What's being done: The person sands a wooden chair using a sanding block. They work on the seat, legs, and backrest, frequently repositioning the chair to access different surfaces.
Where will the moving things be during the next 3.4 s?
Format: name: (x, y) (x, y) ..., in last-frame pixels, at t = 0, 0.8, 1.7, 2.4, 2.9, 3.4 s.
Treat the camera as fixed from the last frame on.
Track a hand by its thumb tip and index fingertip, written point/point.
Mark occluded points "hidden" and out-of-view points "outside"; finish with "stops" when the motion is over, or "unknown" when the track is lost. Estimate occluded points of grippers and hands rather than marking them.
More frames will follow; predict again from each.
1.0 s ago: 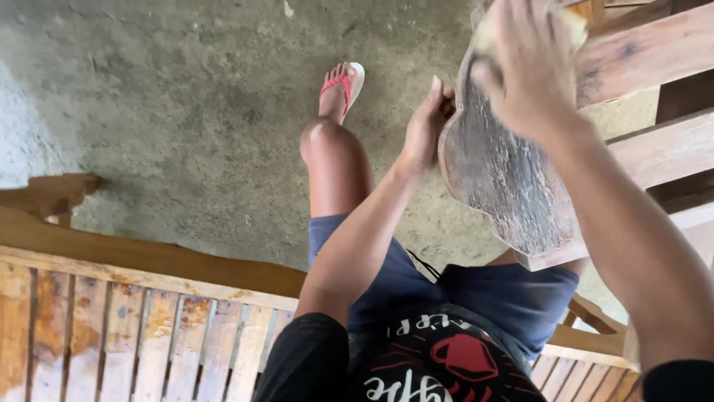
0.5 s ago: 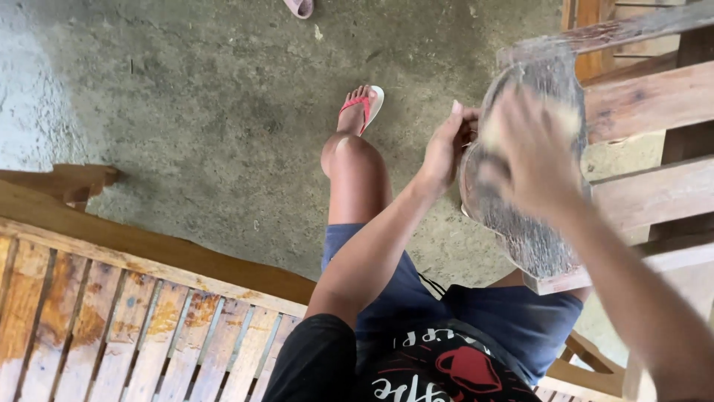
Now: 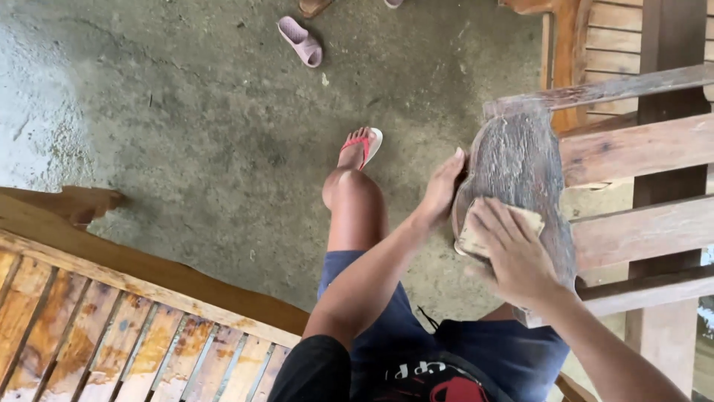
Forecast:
yellowish sanding block: (499, 230) (524, 238) (522, 244) (566, 233) (565, 200) (528, 256)
left hand: (474, 147)/(485, 150) (476, 163)/(479, 171) (441, 166)/(463, 163) (465, 193)/(465, 185) (464, 193)/(467, 182) (450, 202)/(450, 180)
right hand: (462, 254)/(475, 196) (482, 249)/(504, 196) (481, 255)/(506, 209) (517, 240)/(558, 197) (513, 216)/(557, 170) (472, 282)/(507, 229)

